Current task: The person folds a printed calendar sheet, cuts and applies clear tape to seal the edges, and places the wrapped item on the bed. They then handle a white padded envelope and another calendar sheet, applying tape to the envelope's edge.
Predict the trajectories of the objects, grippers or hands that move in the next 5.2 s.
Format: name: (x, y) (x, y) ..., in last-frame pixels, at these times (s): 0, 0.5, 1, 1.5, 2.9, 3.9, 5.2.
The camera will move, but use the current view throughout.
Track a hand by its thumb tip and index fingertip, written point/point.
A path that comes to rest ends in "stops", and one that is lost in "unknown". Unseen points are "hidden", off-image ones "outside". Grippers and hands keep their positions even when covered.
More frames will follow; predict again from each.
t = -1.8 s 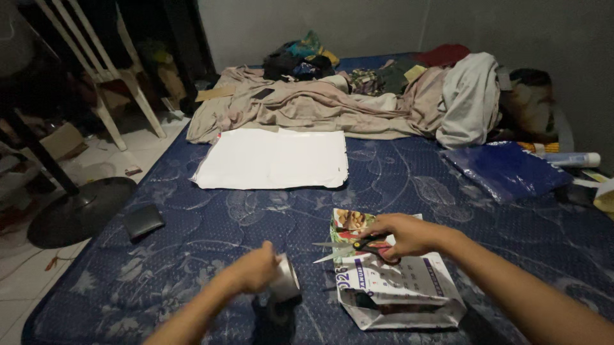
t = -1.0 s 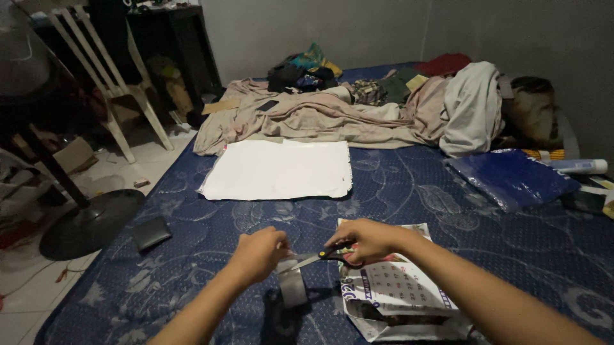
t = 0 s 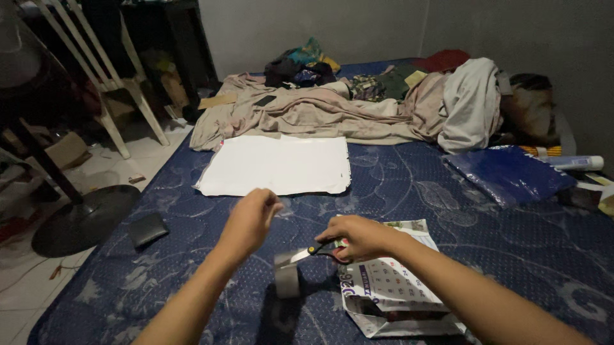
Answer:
scissors with black and pink handles: (313, 250) (434, 197) (454, 225) (480, 253) stops
folded printed calendar package: (395, 282) (395, 282) (395, 282) (395, 280) (393, 284) (396, 292) (402, 255)
strip of clear tape: (283, 204) (286, 197) (360, 202) (392, 225) (395, 235) hidden hidden
left hand: (276, 204)/(276, 203) (286, 191)/(281, 192) (361, 202)/(355, 202) (377, 222)/(376, 220) (380, 242)/(383, 239) (373, 241)/(358, 242) (396, 209)/(396, 205)
right hand: (337, 257)/(319, 242) (441, 217)/(442, 197) (459, 232)/(462, 221) (407, 229)/(404, 224) (404, 238)/(402, 236) (406, 256)/(401, 250) (407, 211)/(403, 202)

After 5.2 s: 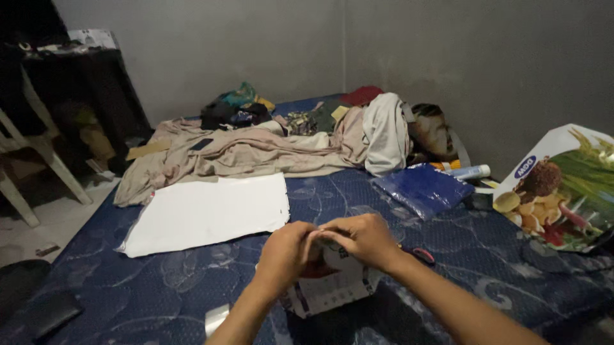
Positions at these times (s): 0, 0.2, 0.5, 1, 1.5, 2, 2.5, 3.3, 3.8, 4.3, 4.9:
folded printed calendar package: (326, 278) (331, 277) (338, 274) (331, 276) (330, 268) (327, 219) (311, 213) (313, 193) (300, 166) (304, 167) (299, 178)
left hand: (315, 237)/(316, 232) (324, 234)/(325, 233) (333, 228)/(334, 226) (333, 248)/(316, 240) (308, 243)/(295, 240) (263, 200)/(267, 182) (261, 205)/(269, 201) (282, 186)/(240, 171) (319, 183)/(299, 158) (282, 157)/(298, 165) (250, 161)/(264, 171)
right hand: (325, 237)/(321, 229) (336, 240)/(331, 233) (351, 236)/(349, 235) (367, 244)/(355, 240) (368, 235)/(365, 234) (363, 162)/(358, 162) (352, 174)/(358, 143) (354, 170)/(351, 163) (327, 180)/(322, 170) (302, 218)/(292, 184) (367, 160)/(361, 147)

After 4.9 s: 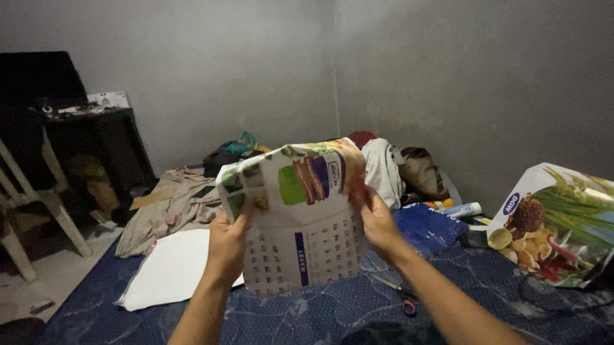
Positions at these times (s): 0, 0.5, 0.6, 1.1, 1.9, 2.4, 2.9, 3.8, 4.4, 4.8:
folded printed calendar package: (296, 217) (299, 208) (296, 209) (297, 215) (296, 211) (287, 199) (268, 211) (389, 204) (541, 227) (545, 241)
left hand: (251, 203)/(263, 211) (249, 217)/(263, 216) (244, 213)/(258, 215) (233, 208)/(248, 214) (237, 208)/(247, 208) (245, 205)/(247, 196) (263, 201)/(271, 200) (342, 192)/(330, 191) (496, 248)/(486, 229) (521, 275)/(503, 255)
right hand: (358, 198)/(352, 186) (361, 191)/(354, 184) (357, 189)/(348, 182) (343, 178)/(336, 187) (349, 179)/(343, 175) (327, 182)/(324, 167) (280, 228)/(281, 221) (461, 200)/(457, 200) (602, 243)/(596, 240) (598, 253)/(602, 253)

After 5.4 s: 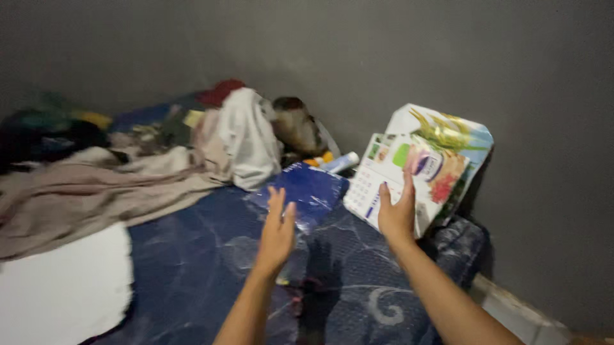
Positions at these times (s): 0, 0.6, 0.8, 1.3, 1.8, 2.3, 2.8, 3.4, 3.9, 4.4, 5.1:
scissors with black and pink handles: (292, 286) (292, 286) (292, 286) (292, 286) (292, 286) (292, 286) hidden hidden (332, 252) (188, 231) outside
folded printed calendar package: (405, 182) (398, 206) stops
large white-backed calendar sheet: (59, 286) (59, 286) (59, 286) (59, 286) (64, 298) (155, 307) (188, 328) (187, 341) outside stops
left hand: (292, 207)/(282, 189) outside outside outside outside outside outside outside outside outside outside
right hand: (383, 187)/(408, 169) (80, 263)/(112, 220) (94, 279)/(117, 241) (142, 272)/(172, 255) (176, 270)/(182, 265) (285, 268)/(287, 262) (341, 287)/(330, 279) (322, 285)/(316, 274) (348, 249)/(347, 251) (226, 240)/(223, 241) outside

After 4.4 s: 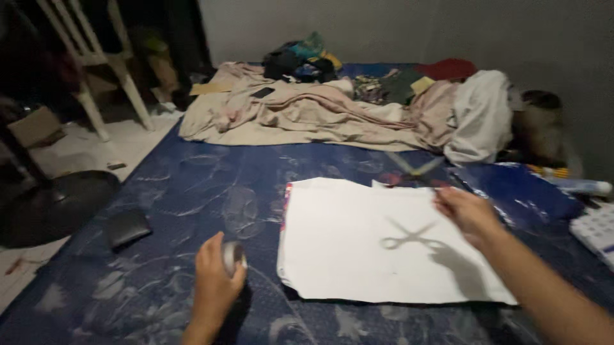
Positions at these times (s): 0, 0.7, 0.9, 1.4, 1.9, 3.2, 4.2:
roll of clear tape: (233, 259) (229, 258) (217, 260) (192, 276) hidden hidden hidden
scissors with black and pink handles: (414, 173) (255, 216) (254, 226) (254, 226) (254, 226) hidden hidden
large white-backed calendar sheet: (384, 243) (384, 243) (384, 243) (396, 249) (409, 274) (454, 248) (468, 251)
left hand: (239, 264)/(219, 234) (228, 262)/(211, 246) (198, 247)/(193, 242) (288, 269)/(271, 268) (290, 280)/(286, 256) (476, 228)/(496, 223) (480, 218)/(490, 218)
right hand: (446, 193)/(439, 194) (281, 230)/(281, 220) (320, 241)/(319, 235) (482, 262)/(499, 256) (514, 276)/(523, 268) (516, 257)/(509, 249) (507, 252)/(507, 241)

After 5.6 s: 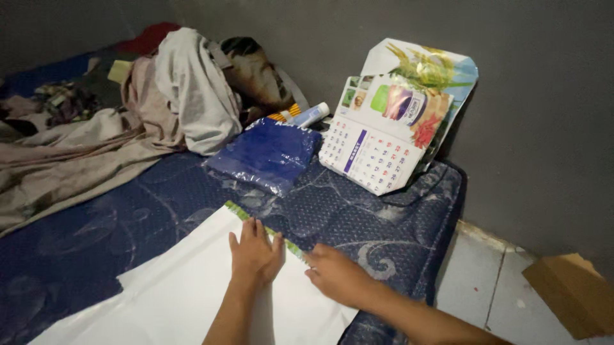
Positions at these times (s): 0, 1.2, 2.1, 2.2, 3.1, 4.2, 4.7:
large white-backed calendar sheet: (197, 302) (170, 318) (171, 320) (171, 316) outside outside outside
left hand: (279, 234)/(255, 219) (269, 231)/(240, 213) (259, 218)/(236, 206) (260, 219)/(236, 206) (222, 334)/(191, 306) outside outside
right hand: (308, 274)/(304, 261) (301, 274)/(290, 248) (310, 264)/(291, 248) (332, 274)/(311, 262) (300, 283)/(289, 256) outside outside

